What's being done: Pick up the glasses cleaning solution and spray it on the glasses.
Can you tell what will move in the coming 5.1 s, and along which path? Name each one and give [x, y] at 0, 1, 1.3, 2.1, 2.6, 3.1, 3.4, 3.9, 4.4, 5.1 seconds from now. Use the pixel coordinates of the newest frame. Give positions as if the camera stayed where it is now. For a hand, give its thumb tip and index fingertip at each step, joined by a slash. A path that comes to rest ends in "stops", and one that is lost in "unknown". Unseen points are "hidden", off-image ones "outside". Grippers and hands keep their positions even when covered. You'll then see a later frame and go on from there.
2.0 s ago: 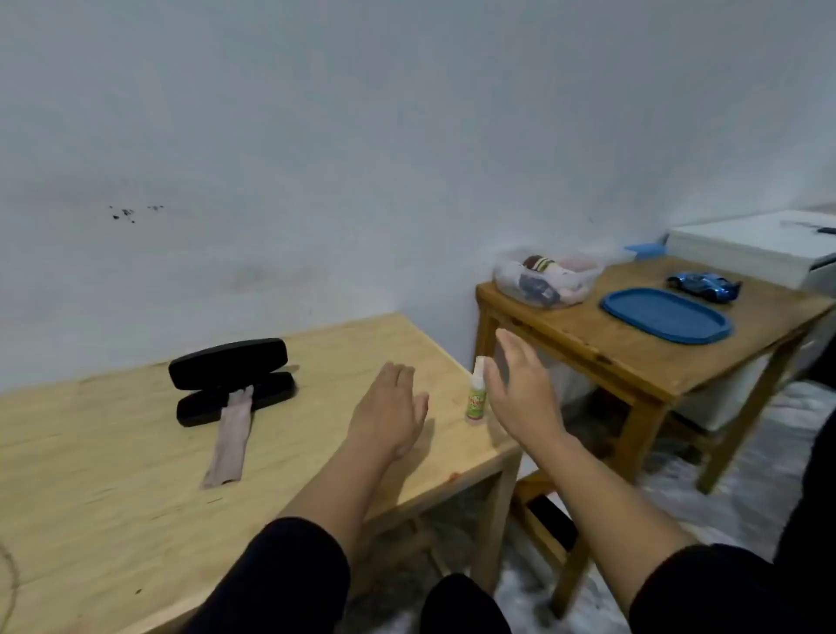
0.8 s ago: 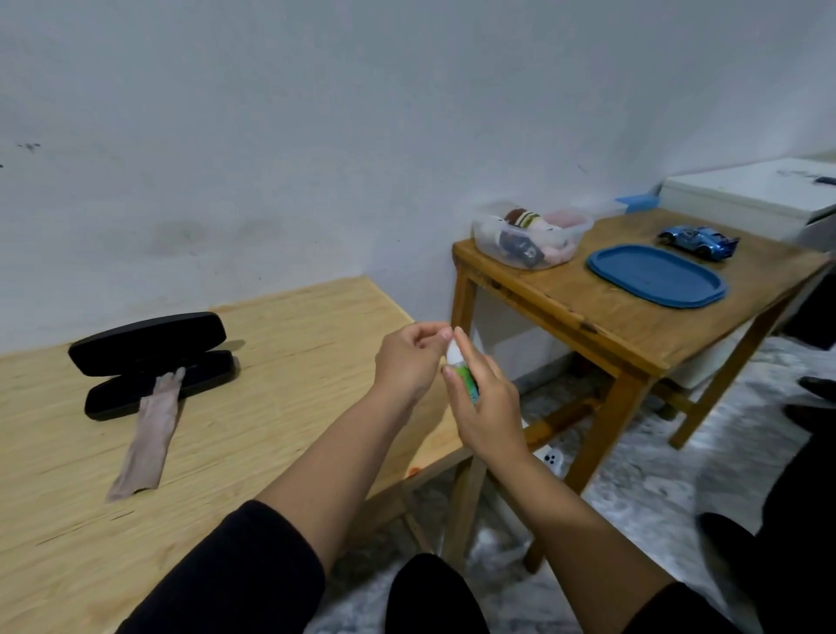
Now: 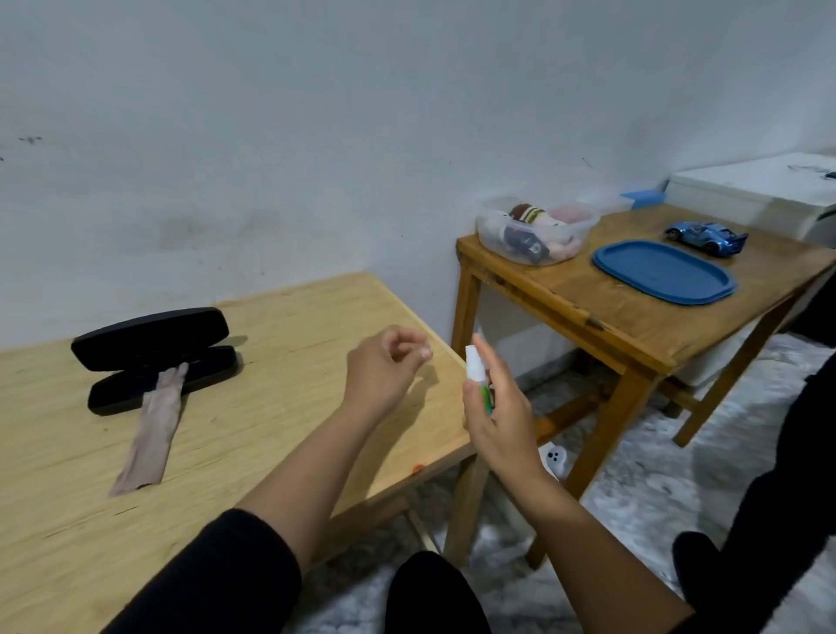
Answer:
small spray bottle with green label: [481, 380] [481, 378] [478, 388] [441, 354] [252, 333] outside outside outside outside outside
small clear bottle cap: [423, 352] [430, 391] stops
left hand: [431, 348]/[427, 341] [437, 392]/[434, 368] [435, 390]/[434, 371] [344, 356]/[332, 349] [73, 344]/[57, 356] outside outside outside outside outside
right hand: [464, 375]/[467, 330] [458, 365]/[462, 338] [465, 359]/[466, 335] [426, 337]/[422, 317] [247, 323]/[229, 304] outside outside outside outside outside

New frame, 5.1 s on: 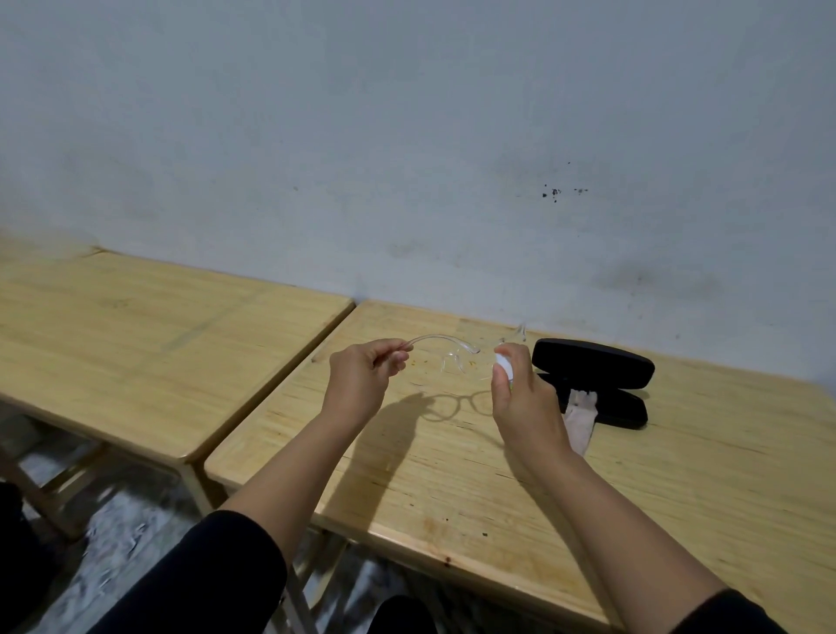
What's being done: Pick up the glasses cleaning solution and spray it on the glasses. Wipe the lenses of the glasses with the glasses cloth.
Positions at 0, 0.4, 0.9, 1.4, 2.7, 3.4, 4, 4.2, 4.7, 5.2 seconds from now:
small spray bottle with green label: [504, 371] [462, 375] [511, 391] [473, 396] outside outside outside stops
clear-framed glasses: [470, 349] [493, 342] [450, 331] [472, 324] [686, 375] [711, 404] [698, 382] [664, 368] [487, 358] [451, 362]
left hand: [398, 352]/[407, 345] [413, 348]/[422, 344] [392, 331]/[404, 325] [413, 326]/[427, 321] [646, 369]/[657, 370] [686, 394]/[695, 391] [664, 371]/[674, 369] [620, 357]/[628, 355] [444, 351]/[454, 350] [412, 352]/[420, 347]
right hand: [496, 365]/[497, 347] [456, 371]/[453, 343] [515, 361]/[509, 343] [472, 363]/[464, 351] outside outside outside outside [630, 436]/[631, 408] [579, 395]/[569, 382]

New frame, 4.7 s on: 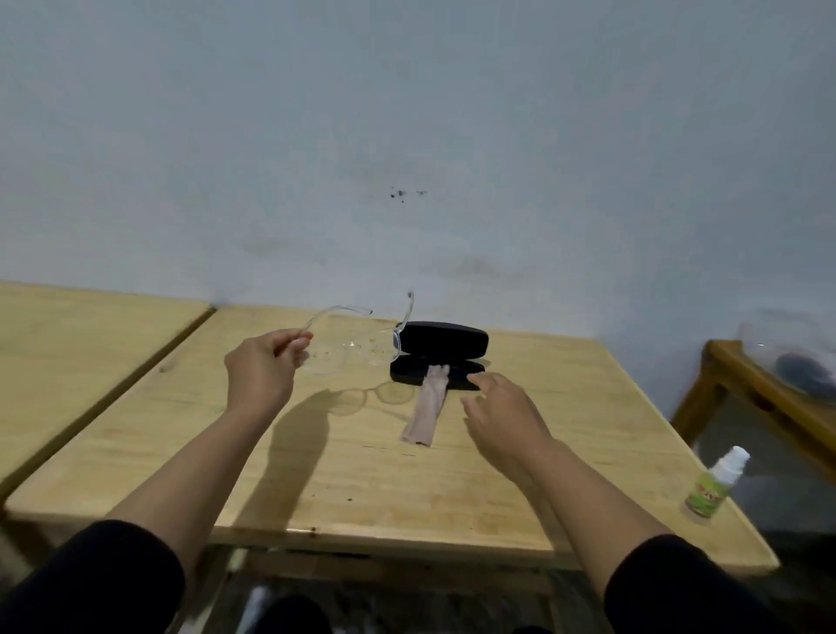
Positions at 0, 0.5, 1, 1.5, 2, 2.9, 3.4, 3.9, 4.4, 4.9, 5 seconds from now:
clear-framed glasses: [351, 345] [321, 348] [333, 349] [340, 357] [378, 371] [402, 385] [406, 381] [406, 377] [390, 377] [417, 369] [415, 371]
beige glasses cloth: [427, 405] [427, 405] [424, 413] [418, 411] [413, 366] [425, 380] [431, 379] [421, 378] [411, 400] [439, 369] [431, 371]
left hand: [301, 337]/[311, 335] [273, 344]/[282, 339] [286, 345]/[294, 341] [292, 353]/[299, 348] [328, 366]/[336, 360] [354, 375]/[362, 373] [360, 375]/[368, 373] [360, 366]/[371, 366] [339, 357]/[355, 358] [370, 369]/[382, 368] [367, 369]/[378, 368]
right hand: [467, 392]/[470, 370] [433, 367]/[425, 358] [421, 378]/[418, 362] [417, 407]/[421, 406] [420, 358]/[418, 368] [428, 378]/[430, 377] [442, 376]/[441, 366] [427, 378]/[423, 367] [425, 395]/[409, 395] [448, 368]/[442, 355] [438, 373]/[430, 360]

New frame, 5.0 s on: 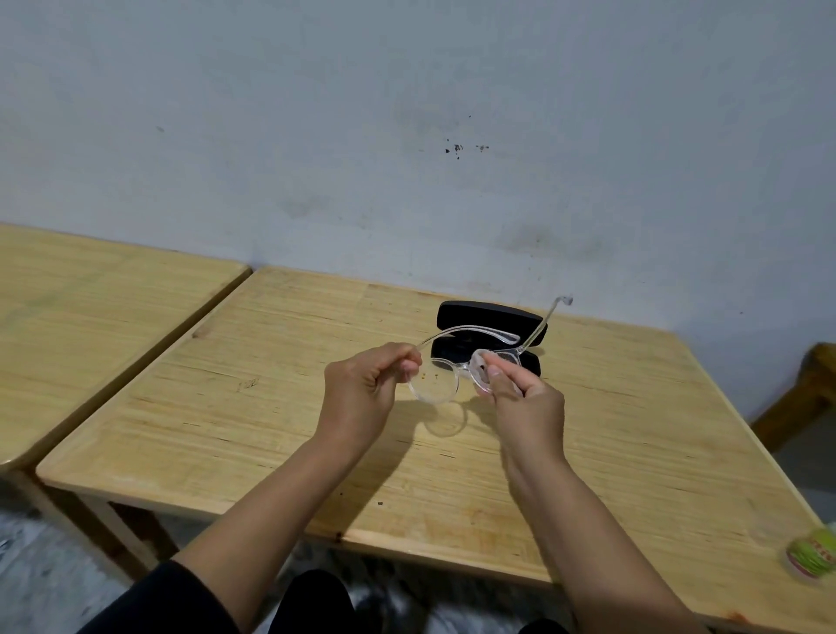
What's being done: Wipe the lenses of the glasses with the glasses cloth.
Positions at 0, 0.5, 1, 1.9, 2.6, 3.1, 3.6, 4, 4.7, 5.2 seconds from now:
clear-framed glasses: [462, 367] [447, 376] [470, 374] [451, 373] [483, 369] [469, 358] [445, 355] [462, 354] [471, 362] [471, 368]
beige glasses cloth: [482, 367] [472, 414] [498, 369] [470, 407] [509, 357] [480, 368] [490, 386] [450, 370] [443, 377] [420, 398]
left hand: [407, 359]/[421, 360] [393, 349]/[404, 352] [409, 365]/[425, 365] [389, 348]/[403, 350] [420, 368]/[435, 369] [399, 345]/[419, 346] [385, 342]/[398, 340] [408, 359]/[418, 356] [423, 369]/[435, 360] [407, 364]/[418, 355]
right hand: [488, 368]/[480, 353] [486, 401]/[470, 404] [518, 373]/[508, 361] [483, 395]/[471, 402] [534, 350]/[526, 341] [498, 359]/[487, 361] [507, 385]/[487, 381] [463, 375]/[457, 366] [451, 379]/[444, 357] [429, 390]/[415, 383]

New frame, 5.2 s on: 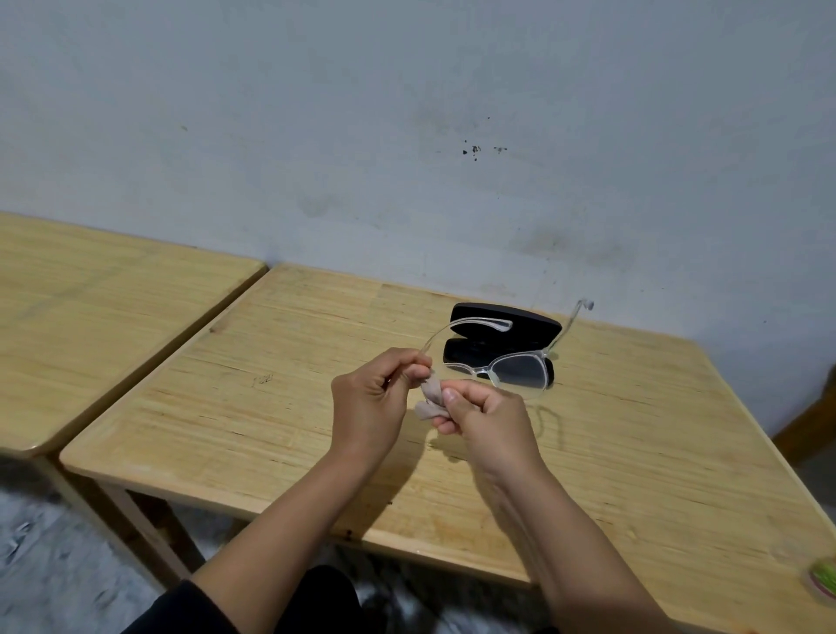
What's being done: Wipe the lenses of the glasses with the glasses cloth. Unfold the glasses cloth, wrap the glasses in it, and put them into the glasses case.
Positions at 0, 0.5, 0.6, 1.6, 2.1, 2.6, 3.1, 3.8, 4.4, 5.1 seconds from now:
clear-framed glasses: [485, 370] [499, 361] [504, 361] [493, 356] [513, 354] [485, 364] [348, 323] [231, 365] [245, 367] [245, 367]
beige glasses cloth: [432, 399] [474, 369] [464, 367] [469, 377] [478, 370] [435, 396] [401, 409] [378, 431] [387, 415] [505, 405]
left hand: [420, 365]/[432, 356] [446, 376]/[456, 375] [454, 379]/[466, 378] [428, 370]/[445, 375] [462, 383]/[469, 384] [417, 369]/[427, 368] [279, 355]/[286, 352] [168, 390]/[185, 379] [196, 394]/[206, 356] [495, 403]/[499, 388]
right hand: [442, 391]/[428, 384] [483, 379]/[474, 357] [473, 378]/[467, 358] [489, 390]/[471, 370] [484, 380]/[475, 359] [447, 393]/[430, 390] [424, 406]/[403, 405] [397, 432]/[379, 430] [410, 418]/[394, 410] [501, 403]/[506, 379]

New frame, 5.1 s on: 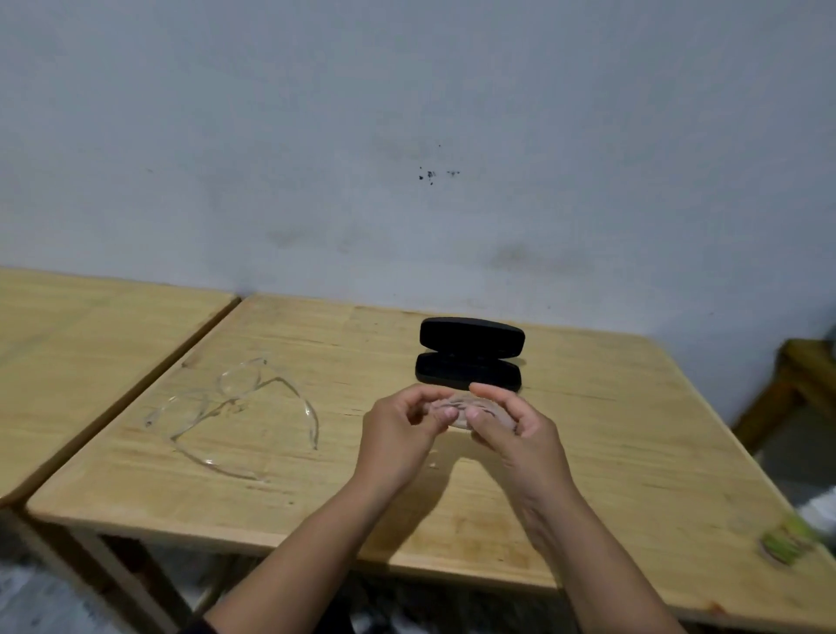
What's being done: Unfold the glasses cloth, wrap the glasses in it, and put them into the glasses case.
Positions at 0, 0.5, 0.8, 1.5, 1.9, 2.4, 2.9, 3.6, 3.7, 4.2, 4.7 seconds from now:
beige glasses cloth: [468, 410] [473, 421] [476, 405] [484, 416] [512, 388] [508, 386] [506, 399] [522, 395] [522, 395] [511, 395] [513, 363]
left hand: [459, 410]/[461, 395] [463, 395]/[466, 389] [453, 381]/[459, 380] [493, 369]/[490, 368] [494, 335]/[488, 337] [485, 365]/[471, 372] [474, 353]/[446, 360] [474, 354]/[468, 353] [473, 346]/[466, 356] [462, 357]/[454, 362] [446, 347]/[460, 346]
right hand: [463, 409]/[467, 386] [482, 396]/[477, 392] [497, 377]/[489, 379] [504, 349]/[497, 349] [521, 314]/[517, 313] [549, 326]/[546, 325] [562, 337]/[559, 335] [589, 335]/[585, 331] [587, 338]/[583, 334] [582, 342]/[577, 340] [582, 356]/[578, 352]

